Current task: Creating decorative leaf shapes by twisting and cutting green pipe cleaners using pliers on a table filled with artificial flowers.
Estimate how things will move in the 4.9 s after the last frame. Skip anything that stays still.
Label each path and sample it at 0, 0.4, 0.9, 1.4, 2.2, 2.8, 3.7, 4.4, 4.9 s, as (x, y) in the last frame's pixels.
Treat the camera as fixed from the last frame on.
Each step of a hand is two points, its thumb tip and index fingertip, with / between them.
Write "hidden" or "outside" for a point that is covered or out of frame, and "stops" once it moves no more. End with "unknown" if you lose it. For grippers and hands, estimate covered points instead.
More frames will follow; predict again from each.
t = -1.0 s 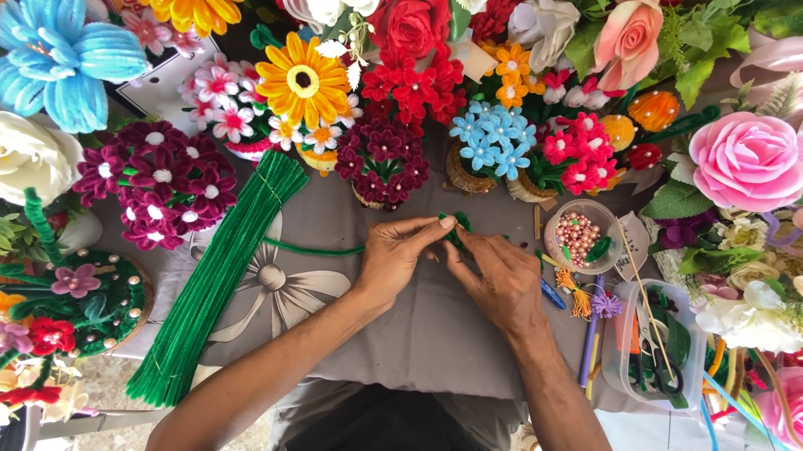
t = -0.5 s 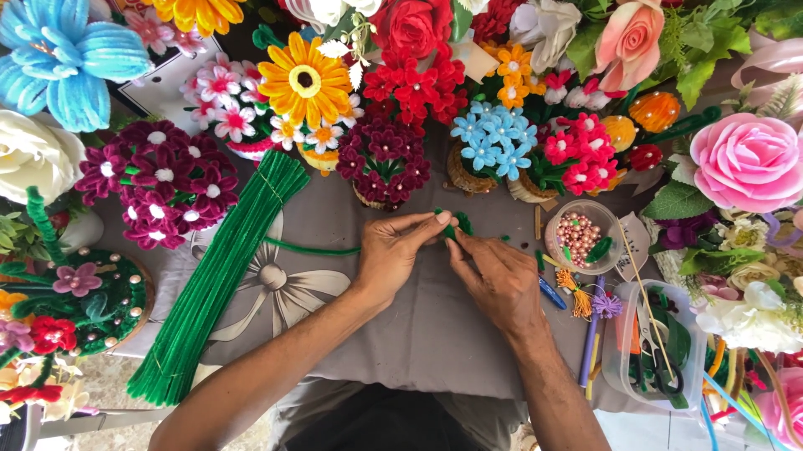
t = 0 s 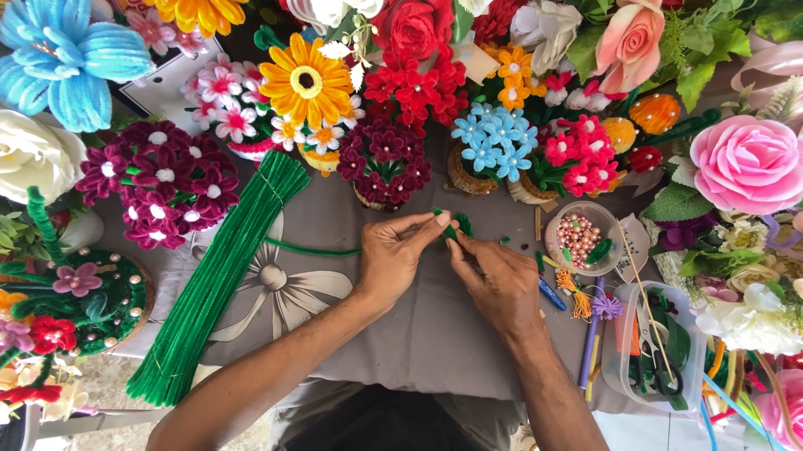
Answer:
left hand: (451, 217)/(447, 211) (445, 210)/(442, 204) (448, 221)/(445, 212) (462, 243)/(461, 230) (453, 239)/(453, 233) (458, 244)/(454, 231) (458, 242)/(454, 232) (453, 231)/(450, 221) (451, 230)/(451, 220)
right hand: (449, 240)/(453, 240) (474, 237)/(471, 224) (469, 260)/(478, 252) (467, 269)/(473, 271) (470, 255)/(470, 264) (469, 242)/(471, 243) (469, 243)/(475, 248) (465, 241)/(469, 237) (460, 242)/(461, 236)

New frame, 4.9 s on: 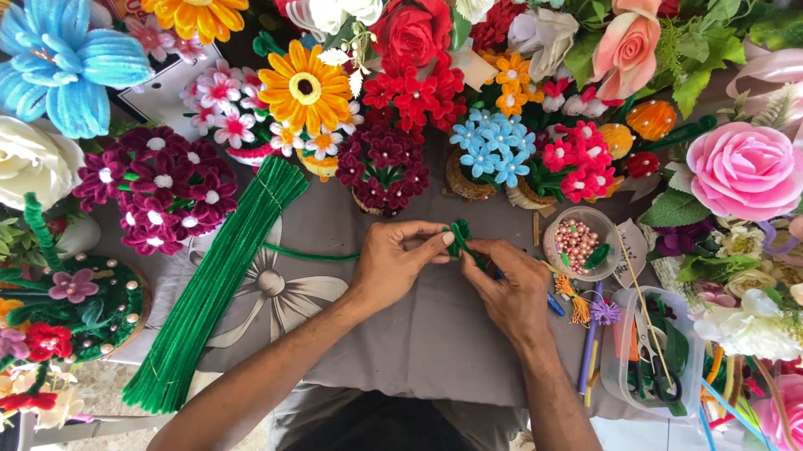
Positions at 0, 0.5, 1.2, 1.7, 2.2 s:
left hand: (451, 236)/(451, 227) (448, 227)/(446, 213) (447, 226)/(445, 228) (461, 265)/(468, 265) (456, 266)/(466, 273)
right hand: (460, 249)/(461, 242) (462, 256)/(460, 252) (463, 252)/(454, 249) (479, 268)/(474, 266) (479, 268)/(469, 265)

